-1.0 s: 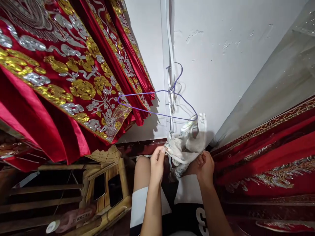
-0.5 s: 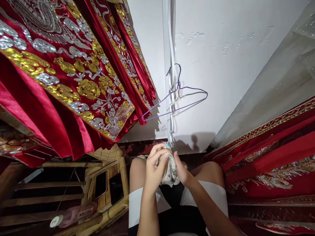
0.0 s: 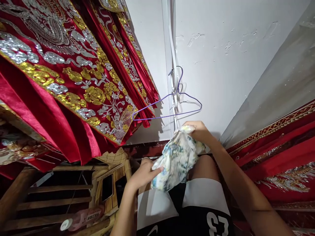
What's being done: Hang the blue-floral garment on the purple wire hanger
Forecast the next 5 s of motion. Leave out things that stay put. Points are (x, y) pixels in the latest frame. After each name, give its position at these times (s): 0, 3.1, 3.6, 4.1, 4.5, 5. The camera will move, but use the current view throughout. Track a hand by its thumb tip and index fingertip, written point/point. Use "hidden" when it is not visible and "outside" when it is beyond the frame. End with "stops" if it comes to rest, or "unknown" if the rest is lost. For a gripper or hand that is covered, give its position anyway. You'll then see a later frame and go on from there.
blue-floral white garment: (177, 159) hidden (169, 136) (172, 141) (168, 137) (176, 133)

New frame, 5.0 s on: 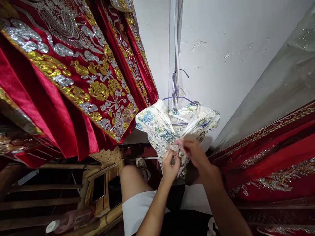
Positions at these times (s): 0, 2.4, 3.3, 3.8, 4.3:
blue-floral white garment: (175, 133) (181, 161) (179, 141) (183, 133) (177, 138)
left hand: (178, 155)/(178, 158) (177, 166)/(169, 173) (157, 113)/(160, 112) unknown
right hand: (177, 139)/(176, 146) (185, 143)/(181, 141) (209, 120)/(216, 104) (213, 117)/(204, 118) (223, 113)/(205, 111)

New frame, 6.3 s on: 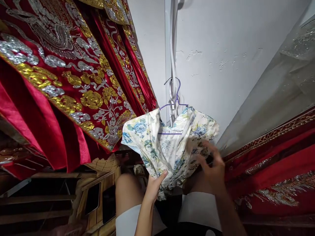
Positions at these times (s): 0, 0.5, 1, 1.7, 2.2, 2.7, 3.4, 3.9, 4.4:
blue-floral white garment: (170, 147) (168, 146) (172, 144) (172, 137) (172, 136) (179, 142) (186, 181) (180, 166) (172, 158)
left hand: (166, 170)/(161, 161) (169, 172)/(164, 165) (175, 179)/(177, 180) (169, 151)/(171, 145) (156, 121)/(158, 122) (140, 140)/(142, 136) (191, 168)/(196, 165) (166, 170)/(164, 175) (139, 152)/(141, 155)
right hand: (197, 154)/(200, 147) (178, 169)/(184, 181) (175, 175)/(173, 185) (179, 128)/(175, 137) (174, 135)/(175, 144) (182, 163)/(184, 174) unknown

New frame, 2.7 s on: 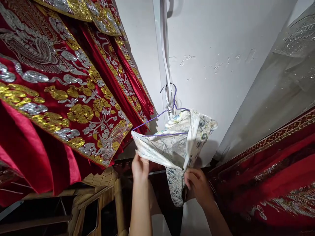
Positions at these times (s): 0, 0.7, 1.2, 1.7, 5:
blue-floral white garment: (180, 149) (191, 196) (183, 177) (174, 168) (167, 160)
left hand: (139, 149)/(141, 145) (195, 180)/(200, 176) (168, 181)/(167, 187) (138, 163)/(140, 166) unknown

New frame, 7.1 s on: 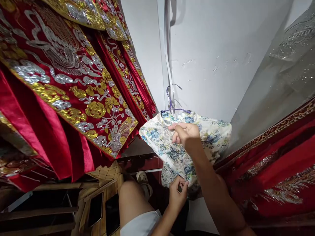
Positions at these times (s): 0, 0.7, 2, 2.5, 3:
blue-floral white garment: (181, 147) (175, 145) (186, 169) (178, 185) (172, 162)
left hand: (188, 180)/(186, 187) (172, 129)/(174, 131) (170, 170)/(172, 175) (169, 165)/(174, 166) unknown
right hand: (172, 124)/(167, 130) (177, 132)/(176, 140) (190, 174)/(192, 184) unknown

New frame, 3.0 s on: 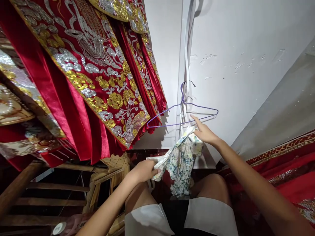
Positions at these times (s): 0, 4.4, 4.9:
blue-floral white garment: (180, 159) (173, 144) (180, 148)
right hand: (196, 131)/(191, 116) (205, 133)/(209, 112) (194, 147)/(195, 144)

